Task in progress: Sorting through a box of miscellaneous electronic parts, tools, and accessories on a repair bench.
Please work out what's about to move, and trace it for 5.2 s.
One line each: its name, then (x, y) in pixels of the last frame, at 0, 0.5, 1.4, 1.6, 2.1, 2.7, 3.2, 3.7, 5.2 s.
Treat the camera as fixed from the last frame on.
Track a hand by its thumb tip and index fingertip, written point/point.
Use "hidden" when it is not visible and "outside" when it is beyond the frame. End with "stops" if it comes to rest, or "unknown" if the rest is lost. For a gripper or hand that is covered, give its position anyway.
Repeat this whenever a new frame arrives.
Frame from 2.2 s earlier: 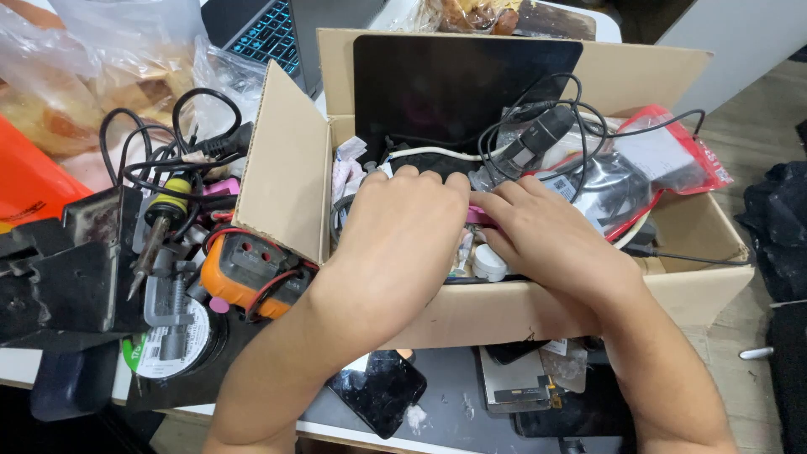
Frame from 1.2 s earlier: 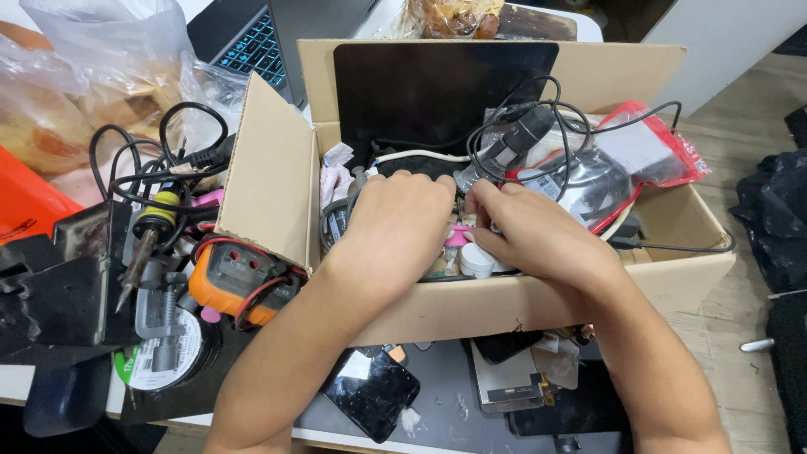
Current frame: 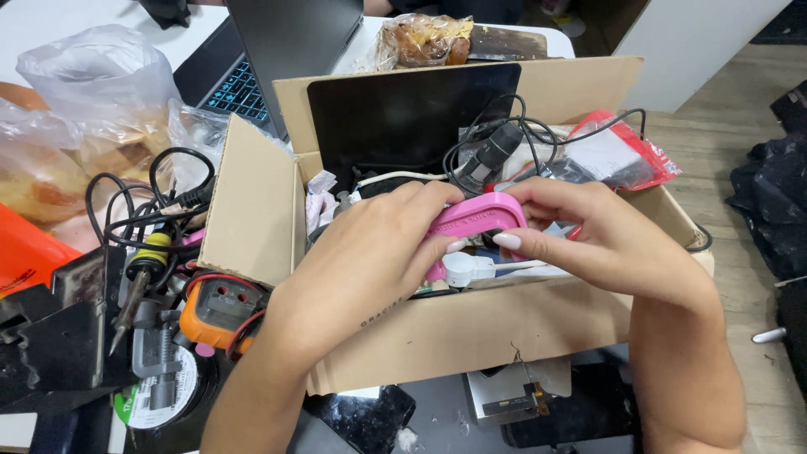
pink plastic C-shaped clamp: (477, 212) (600, 187) (547, 224) (579, 241) (565, 283) hidden hidden (566, 312) (588, 319)
red-edged plastic parts bag: (599, 161) (599, 161) (599, 161) (599, 161) (599, 161) (599, 161) (599, 161) (587, 164) (432, 224)
black USB microscope with cable: (489, 155) (489, 155) (489, 155) (489, 155) (489, 155) (489, 155) (489, 155) (489, 155) (394, 165)
white cable with plug: (468, 267) (468, 267) (468, 267) (468, 267) (485, 262) (491, 210) (476, 219) (452, 209) (516, 218)
left hand: (449, 238)/(459, 208) (445, 328)/(409, 318) (381, 249)/(360, 235) (417, 279)/(396, 255) (477, 282)/(477, 235) (438, 205)/(454, 209) (451, 221)/(447, 220) (576, 212)/(572, 204) (424, 260)/(456, 189)
right hand: (501, 243)/(485, 223) (629, 186)/(612, 190) (582, 200)/(560, 208) (621, 201)/(595, 227) (600, 260)/(548, 262) (600, 323)/(555, 300) (595, 342)/(554, 315) (592, 298)/(572, 306) (612, 318)/(575, 308)

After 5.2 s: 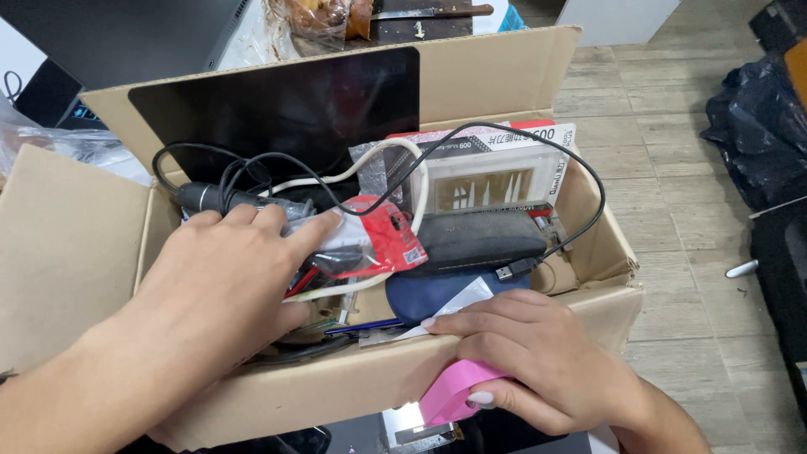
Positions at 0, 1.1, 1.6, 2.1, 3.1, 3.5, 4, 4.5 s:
pink plastic C-shaped clamp: (459, 385) (471, 396) (509, 422) (727, 249) (517, 225) (517, 229) (596, 192) (663, 212)
black glasses case: (477, 240) (522, 255) (498, 244) (464, 229) (377, 100) (231, 185) (270, 237) (282, 230)
red-edged plastic parts bag: (334, 242) (298, 291) stops
white cable with plug: (397, 246) (372, 336) (372, 336) (405, 305) (456, 307) (474, 312) stops
left hand: (298, 306)/(331, 215) (508, 263)/(539, 219) (501, 282)/(547, 247) (486, 239)/(547, 177) (364, 188)/(356, 128) (209, 189)/(205, 124) (356, 175)/(328, 162) (495, 223)/(490, 248)
right hand: (478, 391)/(453, 363) (489, 397)/(474, 372) (537, 425)/(496, 393) outside/(777, 218) (547, 207)/(539, 222) (540, 215)/(565, 238) (665, 166)/(632, 208) (709, 159)/(656, 209)

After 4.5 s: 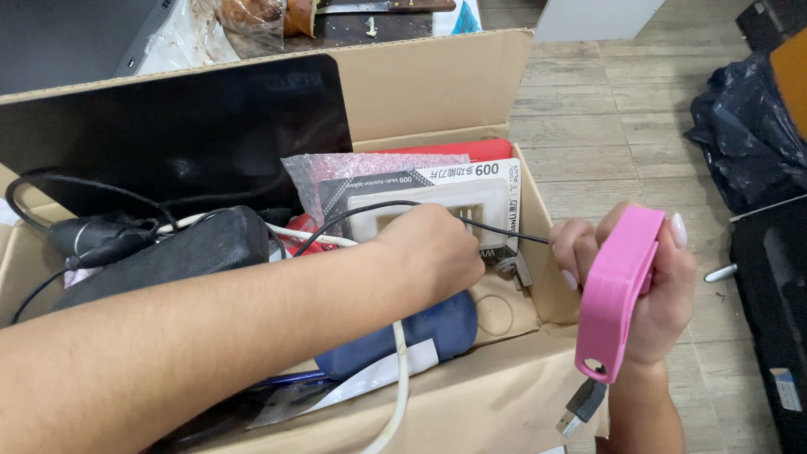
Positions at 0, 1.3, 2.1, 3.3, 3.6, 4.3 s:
pink plastic C-shaped clamp: (620, 277) (571, 358) (455, 389) outside (497, 388) (466, 436)
left hand: (444, 258)/(440, 284) outside outside outside outside outside
right hand: (676, 218)/(614, 271) (704, 383)/(583, 392) (563, 438)/outside outside (569, 402)/(527, 393) outside/(460, 433)

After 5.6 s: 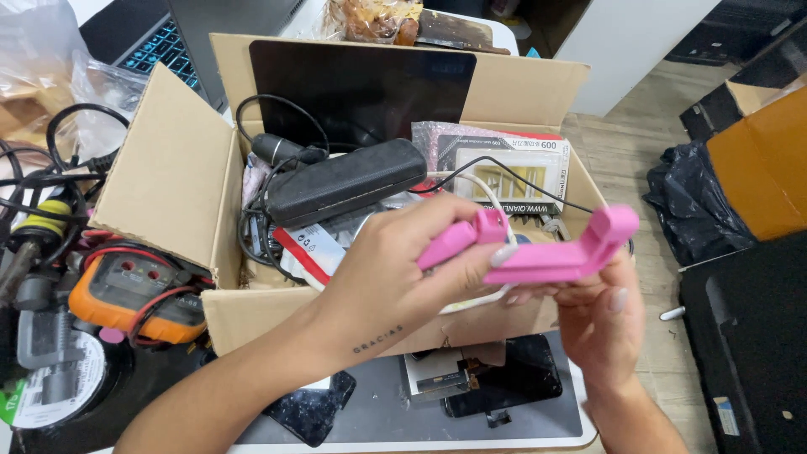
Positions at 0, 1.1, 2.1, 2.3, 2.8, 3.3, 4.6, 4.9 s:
pink plastic C-shaped clamp: (552, 261) (446, 117) (453, 123) (448, 127) (437, 132) (442, 134) outside (31, 200)
pink ribbed handle: (446, 245) (295, 200) (293, 201) (286, 202) (280, 203) (306, 181) outside outside
009 blade package bundled with plastic packets: (502, 174) (510, 196) (489, 149) (521, 100) (508, 108) (512, 187) stops
left hand: (497, 252)/(495, 244) (354, 172)/(345, 127) (361, 177)/(354, 129) (366, 182)/(363, 136) (394, 176)/(389, 136) (371, 154)/(369, 121) outside (9, 241)/outside
right hand: (612, 297)/(570, 231) (504, 200)/(499, 135) (501, 183)/(512, 149) (546, 129)/(549, 83) (530, 149)/(530, 89) (514, 174)/(500, 131) (508, 238)/(488, 254) (504, 246)/(482, 265)

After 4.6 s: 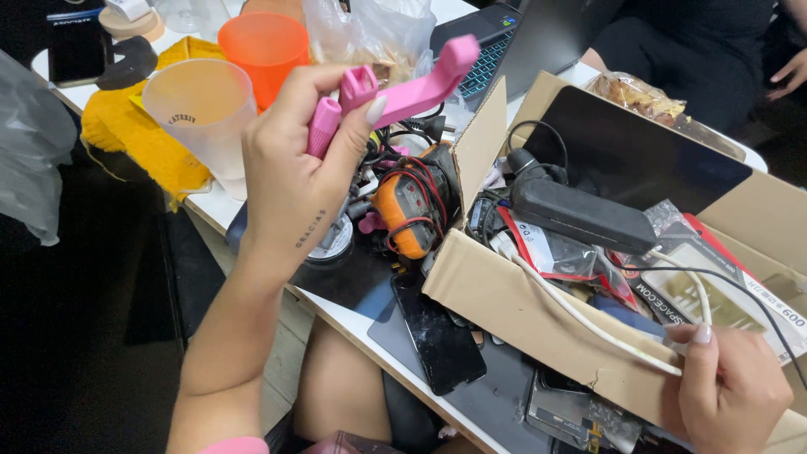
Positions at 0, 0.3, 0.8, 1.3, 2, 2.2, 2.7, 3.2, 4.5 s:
pink plastic C-shaped clamp: (414, 93) (423, 123) (435, 145) (427, 147) stops
pink ribbed handle: (323, 126) (388, 134) (381, 141) (384, 141) stops
black glasses case: (583, 214) (583, 214) (583, 214) (583, 214) (566, 213) (567, 212) (659, 257) (650, 264) (655, 283)
left hand: (375, 103)/(367, 87) (389, 140)/(392, 117) (422, 148)/(398, 127) (425, 84)/(404, 78) (569, 238)/(591, 187) (573, 241)/(591, 188) (699, 244)/(734, 251) (701, 305)/(737, 300) (631, 303)/(677, 188)
right hand: (711, 328)/(672, 334) (710, 330)/(666, 339) (706, 331)/(675, 353) (701, 337)/(682, 353) (698, 336)/(681, 365) (701, 336)/(683, 363) (747, 336)/(751, 308) (739, 316)/(696, 269) (805, 304)/(753, 272)

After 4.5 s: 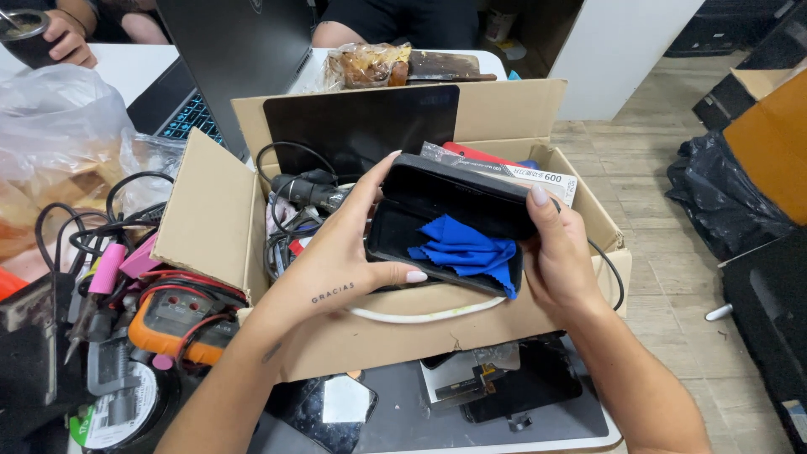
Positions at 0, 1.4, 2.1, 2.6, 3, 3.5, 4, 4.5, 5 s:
black glasses case: (454, 224) (463, 253) (484, 222) (456, 236) (464, 232) (483, 257) (425, 239) (432, 213) (464, 208)
blue cleaning cloth: (467, 250) (401, 238) (469, 272) (465, 288) (475, 288) (339, 290) (249, 287) (232, 384) outside
left hand: (424, 274)/(396, 153) (384, 212)/(385, 221) (429, 213)/(423, 219) (419, 308)/(411, 297) (448, 272)/(432, 266) (336, 246)/(337, 233) (198, 256)/(177, 235) (243, 271)/(238, 189) (336, 282)/(347, 259)
right hand: (534, 188)/(501, 176) (530, 195)/(497, 181) (525, 194)/(490, 179) (525, 199)/(490, 185) (522, 203)/(490, 188) (521, 205)/(488, 192) (457, 183)/(440, 185) (478, 161)/(468, 182) (483, 191)/(477, 185)

